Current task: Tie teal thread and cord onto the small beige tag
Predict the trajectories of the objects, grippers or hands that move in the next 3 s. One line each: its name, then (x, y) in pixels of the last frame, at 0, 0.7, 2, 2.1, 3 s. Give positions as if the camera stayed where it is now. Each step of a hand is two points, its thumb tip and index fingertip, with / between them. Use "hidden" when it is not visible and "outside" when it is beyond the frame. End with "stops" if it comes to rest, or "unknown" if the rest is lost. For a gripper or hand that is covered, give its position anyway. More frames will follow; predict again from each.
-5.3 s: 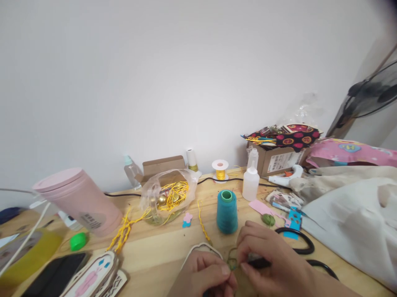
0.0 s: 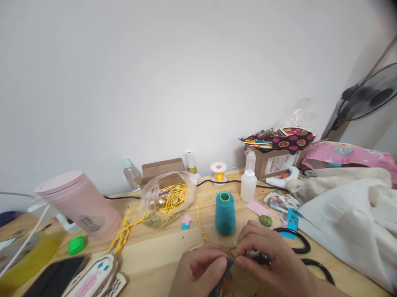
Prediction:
small beige tag with teal thread: (222, 279) (228, 271) (229, 273) (229, 272) (222, 281)
left hand: (230, 257)/(235, 275) (228, 260)/(238, 273) (230, 262)/(239, 273) (229, 261)/(239, 271) (224, 274)/(237, 274)
right hand: (237, 256)/(238, 265) (235, 261)/(237, 268) (237, 262)/(238, 269) (238, 263)/(238, 271) (242, 273)/(240, 275)

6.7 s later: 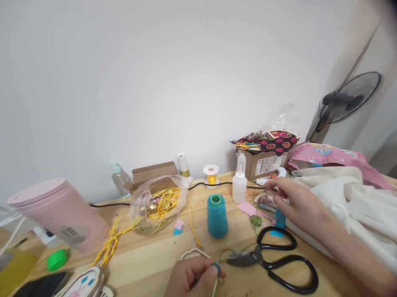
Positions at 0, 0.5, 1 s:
right hand: (272, 193)/(264, 192) (257, 267)/(253, 255) unknown

